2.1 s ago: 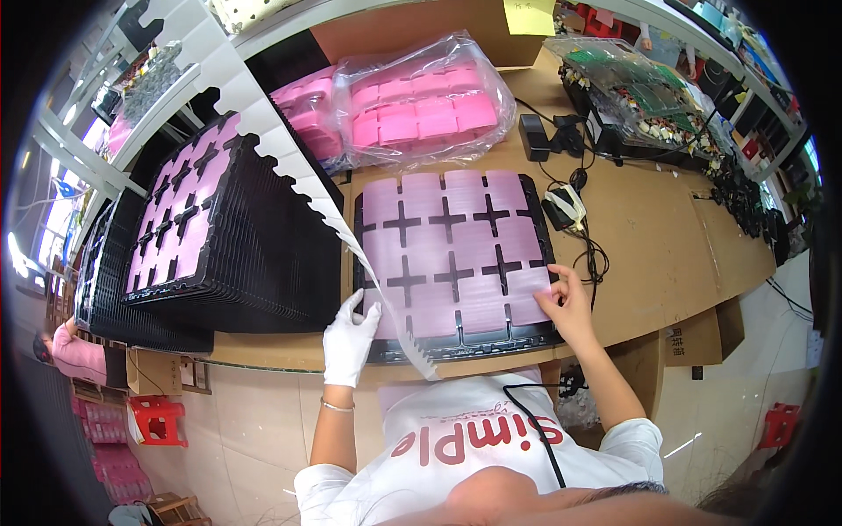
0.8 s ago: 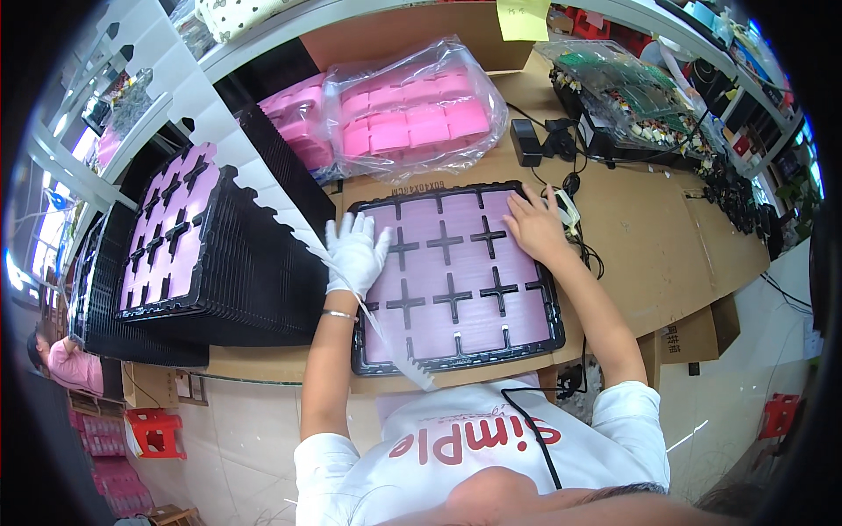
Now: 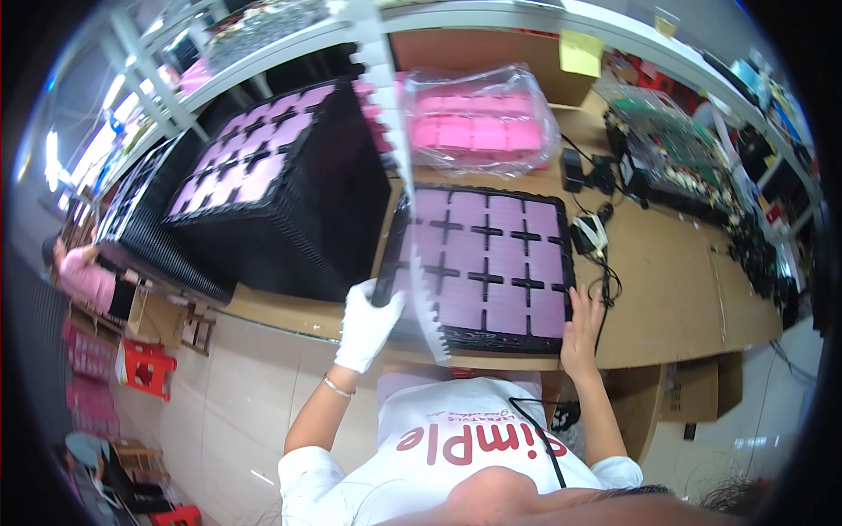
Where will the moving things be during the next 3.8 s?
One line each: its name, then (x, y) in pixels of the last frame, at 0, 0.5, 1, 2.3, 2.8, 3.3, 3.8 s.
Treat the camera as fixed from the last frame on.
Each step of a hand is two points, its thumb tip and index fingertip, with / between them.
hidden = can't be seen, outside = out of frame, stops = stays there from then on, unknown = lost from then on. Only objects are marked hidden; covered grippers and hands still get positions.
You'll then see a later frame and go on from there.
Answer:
pink slotted foam sheet: (485, 258) (255, 112) (245, 144) stops
black plastic tray: (484, 262) (256, 123) (247, 148) stops
long white notched tape strip: (401, 164) (401, 164) (401, 164) (353, 221) (370, 200) (339, 190) (394, 190)
small white tape piece: hidden hidden hidden hidden (434, 307) (429, 216) (432, 211)
left hand: (400, 296)/(378, 284) (149, 189)/(147, 179) (204, 140)/(201, 130) (400, 294)/(414, 292) (415, 287)/(417, 288) (403, 279)/(404, 279) (412, 282)/(410, 283)
right hand: (565, 319)/(574, 290) (582, 319)/(584, 280) (555, 307)/(554, 278) (443, 348)/(445, 337) (437, 312)/(438, 305) (432, 216)/(433, 214) (433, 205)/(434, 202)

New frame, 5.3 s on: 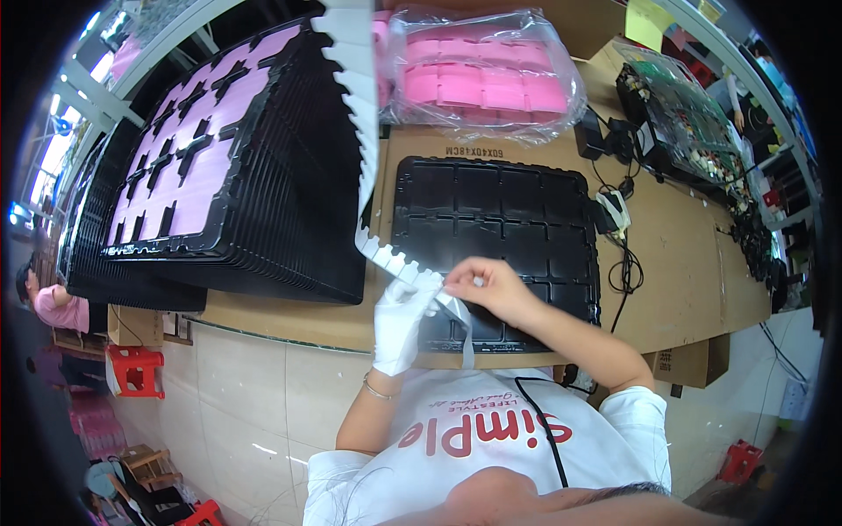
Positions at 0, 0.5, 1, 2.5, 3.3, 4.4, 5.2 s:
long white notched tape strip: (367, 184) (384, 166) (366, 167) (363, 164) (377, 162) (327, 236) (356, 237)
small white tape piece: (442, 295) (560, 193) (557, 189) (556, 188) (563, 233) hidden hidden
left hand: (434, 281)/(431, 276) (440, 284)/(440, 278) (442, 289)/(441, 284) (445, 293)/(444, 287) (446, 300)/(443, 292) (384, 324)/(383, 314) (390, 326)/(388, 317)
right hand: (453, 282)/(452, 281) (562, 193)/(562, 196) (561, 186)/(566, 187) (555, 185)/(564, 188) (564, 218)/(555, 215) (419, 326)/(422, 319) (422, 319)/(425, 313)

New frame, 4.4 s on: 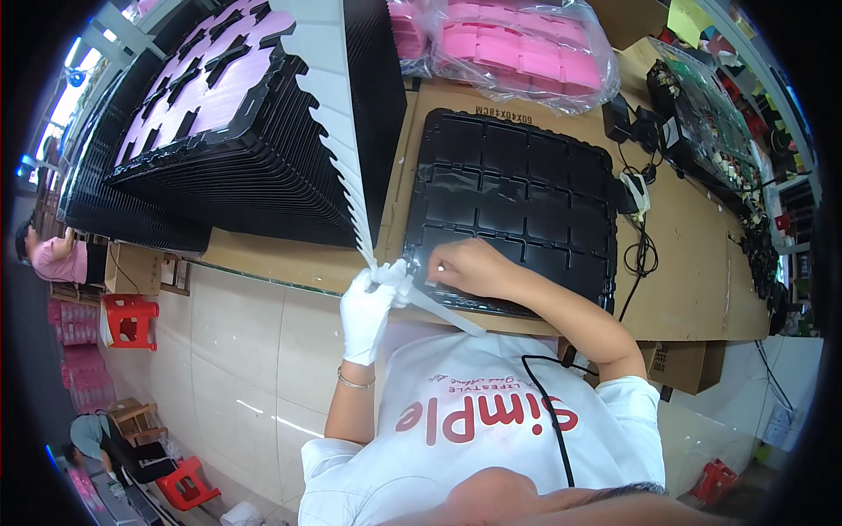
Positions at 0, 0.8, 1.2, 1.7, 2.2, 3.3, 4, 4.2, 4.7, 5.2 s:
long white notched tape strip: (350, 171) (367, 176) (370, 173) (520, 151) (554, 133) (599, 185) (593, 182) (439, 225) (366, 3) (366, 3)
small white tape piece: (432, 280) (429, 276) (448, 273) hidden hidden hidden hidden hidden hidden hidden
small white tape piece: hidden hidden hidden (487, 298) (581, 293) (578, 291) (626, 345) (616, 396) hidden hidden
left hand: (397, 273)/(397, 264) (403, 276)/(401, 268) (404, 275)/(400, 268) (473, 266)/(470, 259) (500, 264)/(495, 261) (512, 280)/(506, 277) (497, 303)/(494, 300) (462, 353)/(463, 333) (468, 139)/(466, 137) (510, 109)/(505, 98)
right hand: (433, 279)/(436, 272) (435, 273)/(439, 267) (453, 269)/(451, 265) (494, 298)/(496, 291) (585, 288)/(590, 287) (584, 290)/(588, 287) (630, 347)/(635, 348) (627, 396)/(634, 393) (664, 169)/(670, 161) (528, 71)/(531, 70)

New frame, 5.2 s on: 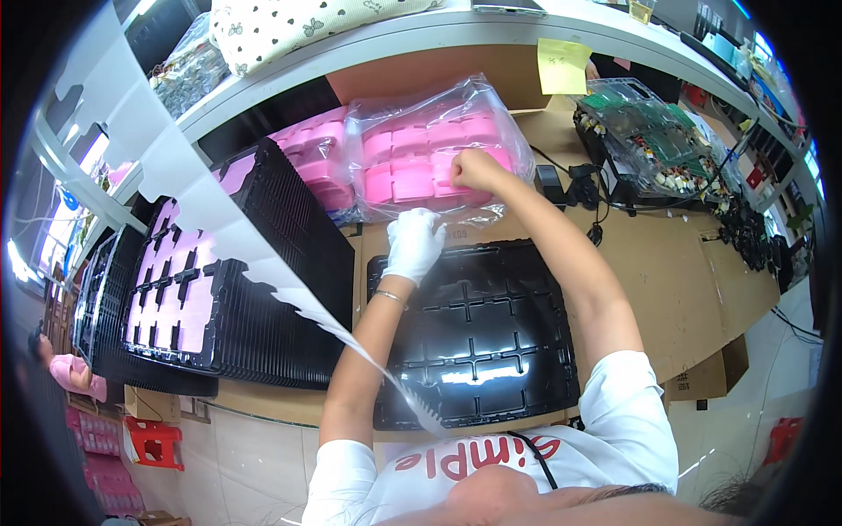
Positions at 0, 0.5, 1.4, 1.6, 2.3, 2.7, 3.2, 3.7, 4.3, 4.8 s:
black plastic tray: (474, 331) (474, 331) (474, 331) (474, 331) (474, 331) (474, 331) (470, 328) (432, 322) (180, 241) (179, 252)
pink slotted foam sheet: (428, 164) (414, 161) (466, 320) (467, 323) (469, 321) (467, 325) (468, 315) (433, 310) (179, 234) (176, 246)
left hand: (443, 231)/(437, 221) (361, 195)/(406, 188) (391, 380)/(378, 405) (394, 384)/(374, 398) (410, 286)/(396, 270) (408, 408)/(413, 394) (382, 394)/(369, 385) (340, 402)/(316, 380) (110, 315)/(110, 307) (237, 322)/(232, 271)
right hand: (455, 181)/(458, 179) (460, 139)/(466, 122) (547, 374)/(564, 344) (552, 373)/(570, 344) (523, 271)/(528, 252) (556, 393)/(545, 378) (564, 380)/(558, 357) (602, 390)/(599, 342) (566, 381)/(562, 345) (544, 391)/(540, 353)

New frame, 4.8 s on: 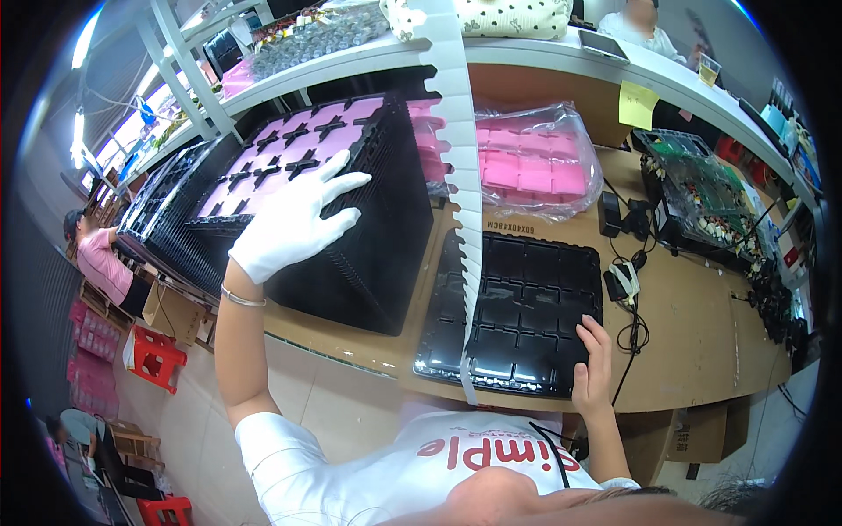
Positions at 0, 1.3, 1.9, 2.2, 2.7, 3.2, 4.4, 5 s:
long white notched tape strip: (467, 178) (409, 229) (431, 227) (431, 227) (430, 230) (431, 231) stops
small white tape piece: hidden (485, 353) (468, 254) (468, 255) (469, 252) (469, 254) (469, 254) (473, 262)
left hand: (350, 217)/(360, 177) (444, 318)/(442, 321) (446, 321)/(445, 323) (446, 321)/(446, 324) (445, 319)/(446, 323) (445, 320)/(446, 322) stops
right hand: (580, 360)/(581, 329) (480, 333)/(484, 330) (471, 250)/(475, 247) (473, 250)/(475, 248) (469, 251)/(476, 248) (471, 251)/(476, 247) (471, 250)/(476, 248) (476, 261)/(477, 261)

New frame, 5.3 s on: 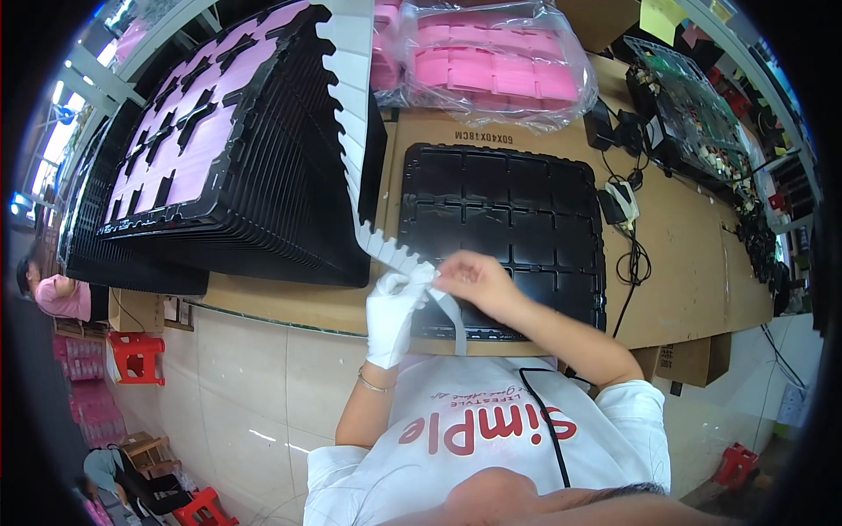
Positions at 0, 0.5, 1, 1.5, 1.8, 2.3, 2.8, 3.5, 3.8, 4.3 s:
long white notched tape strip: (354, 171) (342, 202) (365, 203) (363, 205) (336, 201) (361, 149) (306, 183) (306, 188) (359, 165) (382, 167)
small white tape piece: (434, 285) (427, 305) (425, 305) (428, 320) hidden hidden hidden hidden hidden hidden
small white tape piece: hidden hidden hidden hidden (437, 305) (498, 308) (562, 180) (562, 185) hidden hidden
left hand: (424, 273)/(422, 279) (396, 298)/(395, 301) (401, 307)/(400, 307) (400, 306)/(399, 304) (423, 304)/(421, 306) (467, 262)/(462, 260) (435, 262)/(429, 264) (429, 264)/(423, 272) (474, 273)/(472, 272) (506, 289)/(501, 286)
right hand: (442, 278)/(439, 273) (436, 308)/(437, 302) (428, 304)/(432, 297) (435, 323)/(439, 317) (450, 308)/(444, 300) (515, 295)/(520, 293) (565, 180)/(569, 179) (569, 184)/(572, 186) (535, 263)/(527, 264) (572, 313)/(575, 309)

